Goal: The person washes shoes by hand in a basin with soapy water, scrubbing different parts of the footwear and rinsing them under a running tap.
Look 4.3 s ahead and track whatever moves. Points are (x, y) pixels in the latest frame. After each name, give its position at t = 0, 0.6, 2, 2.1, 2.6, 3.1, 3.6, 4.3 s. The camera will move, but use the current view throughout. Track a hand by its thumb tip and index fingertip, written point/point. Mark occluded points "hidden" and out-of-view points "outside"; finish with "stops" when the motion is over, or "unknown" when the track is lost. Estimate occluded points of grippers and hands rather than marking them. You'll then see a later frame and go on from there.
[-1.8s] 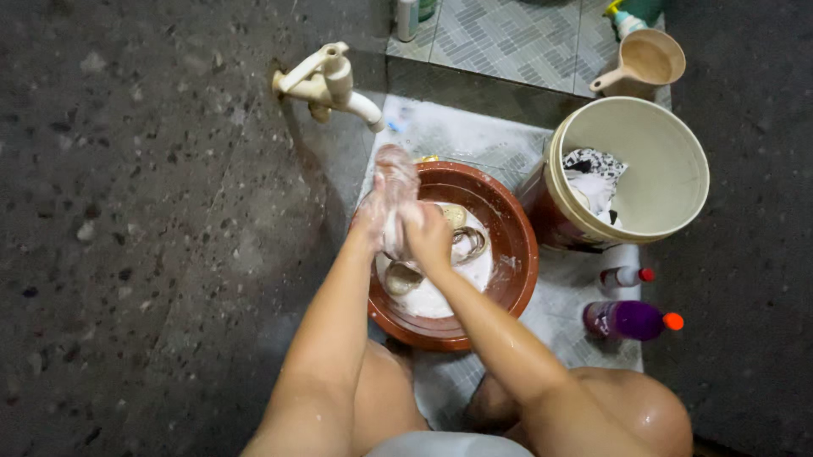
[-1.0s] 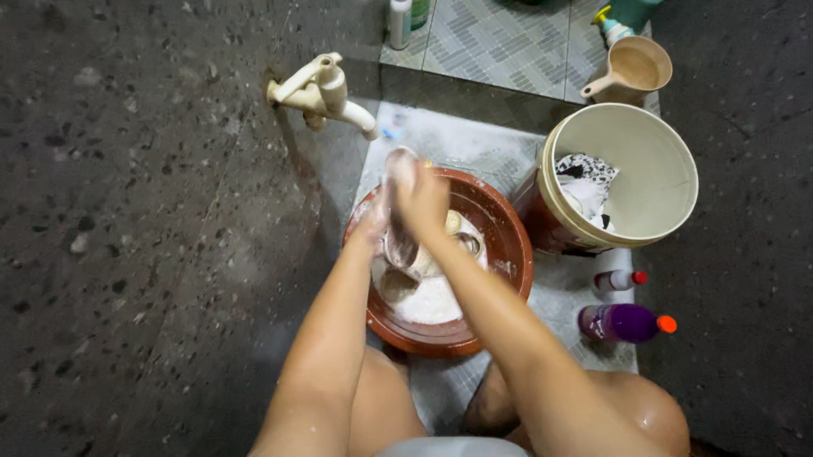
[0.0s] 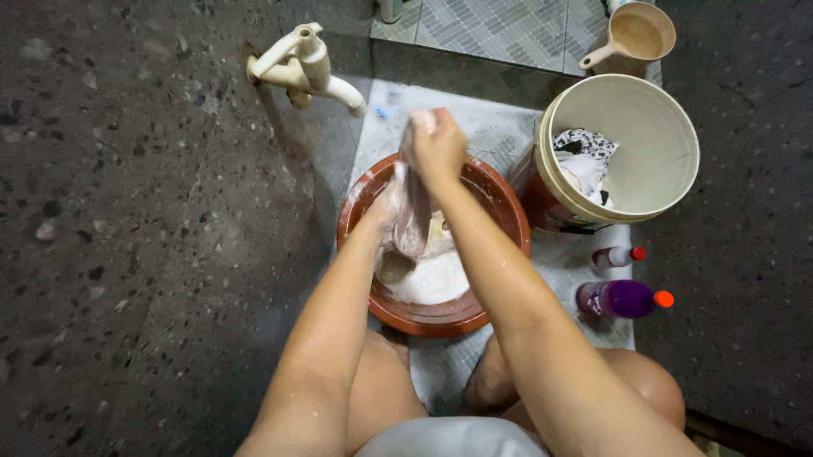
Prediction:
small pinkish sandal: (410, 203) (396, 200) (473, 235) stops
cream ribbed clog: hidden hidden (425, 246) (425, 246) (425, 246) (425, 246) (399, 263) (432, 164)
cream ribbed clog: hidden hidden (423, 234) (418, 240) (437, 271) (434, 264) stops
small scrub brush: (422, 126) (414, 223) hidden hidden hidden hidden hidden (451, 204)
left hand: (401, 163)/(431, 181) (400, 180)/(396, 180) (392, 261)/(387, 262) (394, 272)/(391, 275) (438, 293)/(438, 295) (397, 221)/(394, 217) (410, 233)/(404, 221) (414, 223)/(414, 221)
right hand: (413, 130)/(427, 125) (421, 212)/(423, 207) (452, 246)/(454, 241) (452, 249)/(453, 245) (445, 237)/(448, 232) (428, 233)/(431, 230) (409, 269)/(410, 258) (448, 177)/(434, 171)

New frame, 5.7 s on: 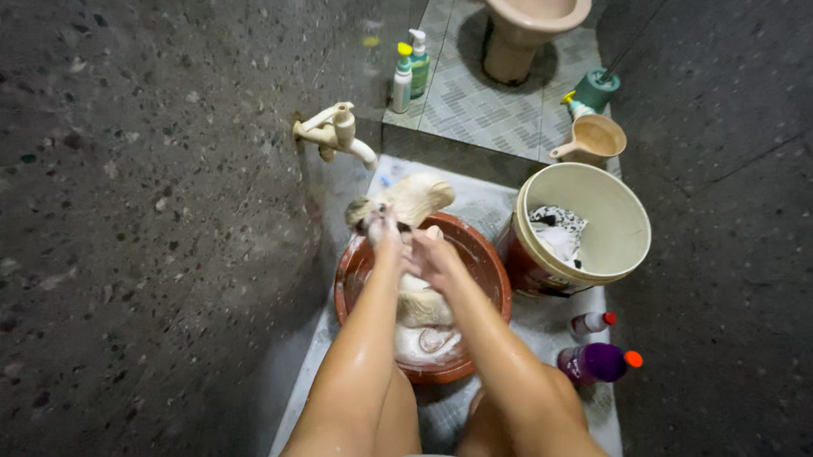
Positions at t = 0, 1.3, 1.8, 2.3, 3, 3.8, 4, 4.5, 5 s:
cream ribbed clog: (401, 203) (397, 239) (391, 241) (382, 240) (389, 237) (417, 229) (413, 230) (413, 238) (402, 234)
small scrub brush: (419, 248) (415, 240) (448, 222) (422, 223) (441, 217) (455, 215) (458, 210) (415, 229) (403, 244)
left hand: (390, 207)/(388, 208) (393, 226)/(395, 230) (390, 225)/(383, 228) (380, 224)/(384, 223) (365, 223)/(387, 231) (409, 224)/(423, 228) (400, 220)/(417, 219) (404, 223)/(421, 225) (388, 219)/(407, 228)
right hand: (416, 234)/(410, 235) (409, 242)/(424, 230) (432, 220)/(450, 212) (411, 226)/(421, 216) (415, 223)/(430, 218) (432, 214)/(451, 207) (443, 208)/(460, 200) (405, 232)/(413, 210) (403, 245)/(417, 223)

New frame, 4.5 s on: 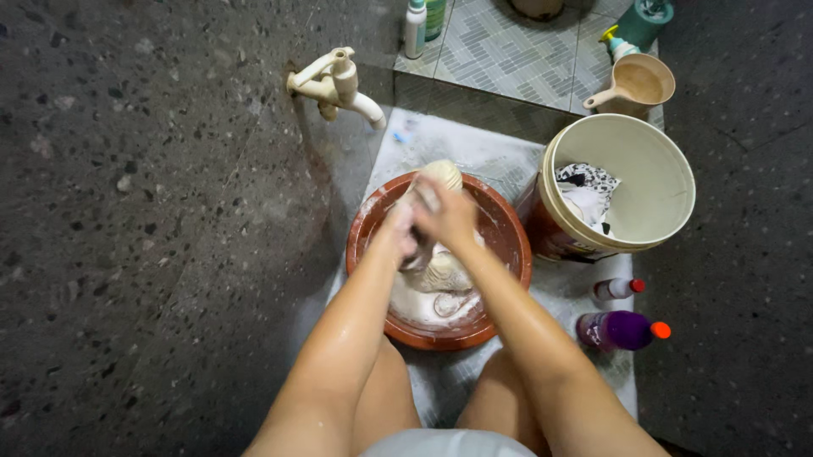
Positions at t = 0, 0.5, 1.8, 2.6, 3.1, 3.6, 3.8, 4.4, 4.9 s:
cream ribbed clog: (426, 201) (414, 195) (409, 180) (416, 191) (422, 190) (415, 201) (410, 205) (410, 201) (408, 195)
small scrub brush: (426, 196) (413, 212) (416, 179) (464, 166) (475, 153) (422, 202) (447, 167) (421, 197) (424, 183)
left hand: (415, 187)/(434, 189) (398, 182)/(418, 191) (393, 180)/(402, 179) (407, 179)/(420, 179) (415, 180)/(414, 189) (407, 180)/(413, 179) (410, 180)/(424, 180) (403, 176)/(414, 178) (400, 178)/(416, 175)
right hand: (415, 199)/(424, 174) (413, 212)/(429, 188) (399, 185)/(415, 167) (452, 171)/(470, 156) (443, 160)/(466, 155) (415, 191)/(434, 180) (425, 175)/(441, 172) (407, 196)/(423, 180) (411, 183)/(429, 180)

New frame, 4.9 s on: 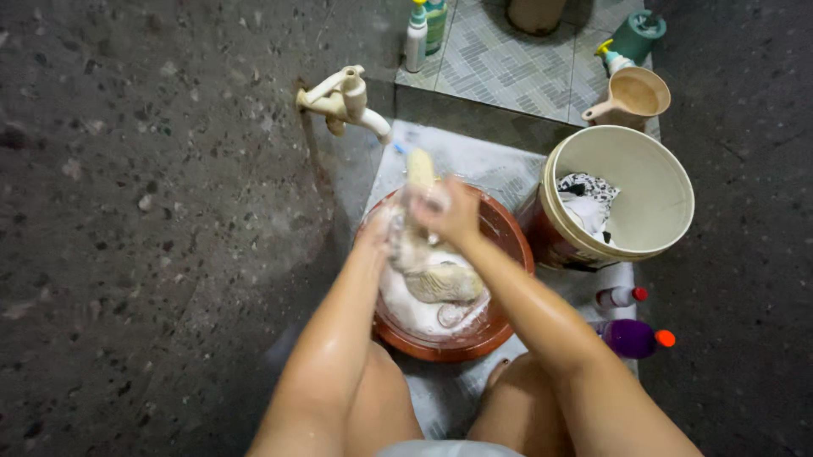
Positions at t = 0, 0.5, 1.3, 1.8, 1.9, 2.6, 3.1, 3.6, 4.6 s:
cream ribbed clog: (414, 209) (409, 202) (422, 215) (420, 201) (421, 202) (407, 202) (434, 214) (445, 222) (424, 228)
small scrub brush: (431, 198) (429, 218) (451, 166) (437, 210) (450, 196) (440, 180) (482, 183) (483, 189) (457, 236)
left hand: (406, 192)/(421, 190) (396, 189)/(414, 188) (415, 195)/(427, 191) (417, 205)/(419, 203) (417, 212)/(421, 206) (436, 227)/(427, 231) (416, 215)/(411, 200) (425, 204)/(425, 203) (442, 232)/(447, 219)
right hand: (418, 198)/(436, 195) (418, 222)/(432, 216) (430, 177)/(452, 171) (433, 199)/(446, 189) (436, 197)/(455, 194) (439, 164)/(456, 166) (483, 185)/(486, 182) (464, 241)/(479, 184) (463, 222)/(479, 231)

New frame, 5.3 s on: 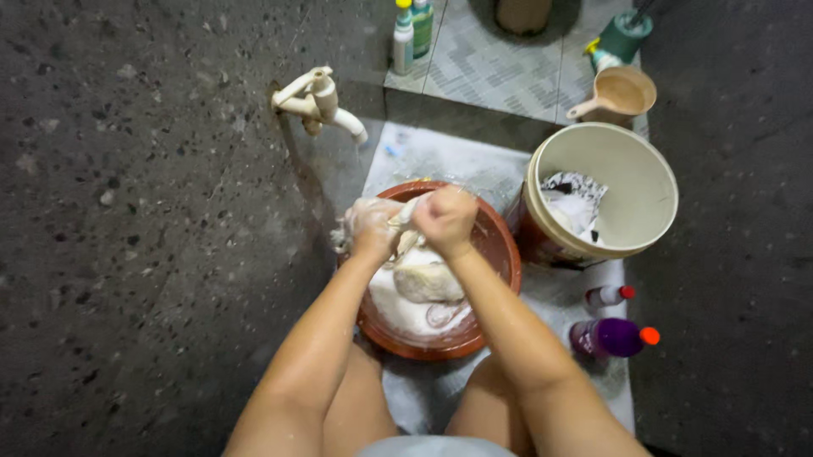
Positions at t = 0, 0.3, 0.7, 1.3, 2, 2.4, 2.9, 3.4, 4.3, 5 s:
cream ribbed clog: (387, 221) (394, 227) (381, 224) (379, 223) (409, 212) (413, 208) (400, 200) (393, 210) (388, 217) (399, 222)
small scrub brush: (417, 212) (438, 203) (435, 206) (415, 209) (438, 186) (459, 197) (386, 239) (431, 213) (426, 214) (449, 202)
left hand: (404, 213)/(409, 210) (403, 231)/(415, 218) (395, 225)/(403, 216) (393, 222)/(401, 211) (422, 231)/(408, 190) (419, 221)/(416, 205) (393, 216)/(403, 206) (387, 222)/(387, 209) (387, 216)/(385, 200) (381, 226)/(388, 193)
right hand: (433, 199)/(444, 213) (441, 189)/(450, 203) (431, 193)/(439, 206) (431, 193)/(435, 200) (425, 229)/(439, 191) (458, 192)/(463, 196) (385, 231)/(401, 245) (432, 196)/(439, 213) (429, 191)/(434, 208) (453, 184)/(456, 197)

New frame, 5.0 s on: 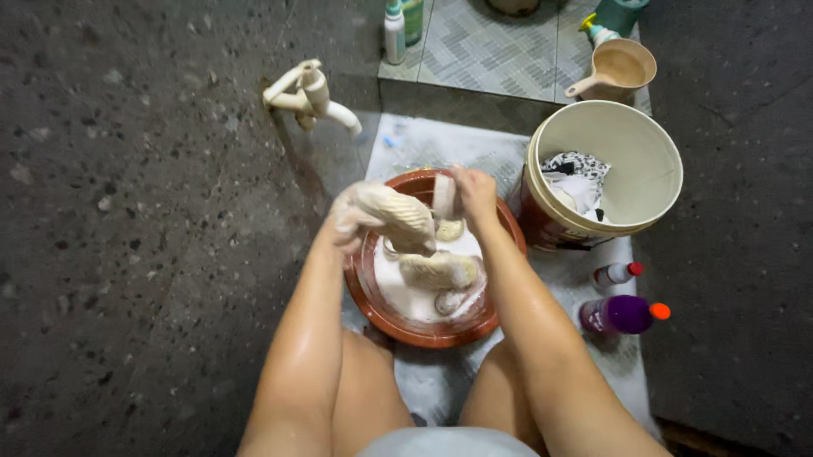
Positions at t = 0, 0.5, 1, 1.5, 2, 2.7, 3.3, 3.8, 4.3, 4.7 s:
cream ribbed clog: (396, 217) (394, 208) (408, 228) (407, 245) (399, 240) (395, 236) (379, 208) (396, 187) (407, 188) (397, 169)
small scrub brush: (446, 196) (419, 191) (433, 183) (417, 212) (399, 239) (397, 218) (404, 221) (416, 198) (418, 186) (414, 180)
left hand: (379, 222)/(384, 189) (384, 172)/(383, 159) (390, 180)/(424, 184) (409, 189)/(430, 210) (399, 192)/(419, 211) (389, 184)/(411, 196) (369, 170)/(393, 177) (388, 197)/(416, 190) (385, 199)/(420, 188) (388, 205)/(410, 187)
right hand: (449, 177)/(453, 191) (388, 221)/(420, 186) (421, 197)/(428, 188) (410, 217)/(424, 220) (399, 231)/(415, 230) (383, 223)/(402, 222) (426, 209)/(433, 207) (421, 234)/(424, 211) (440, 198)/(451, 173) (423, 227)/(426, 211)

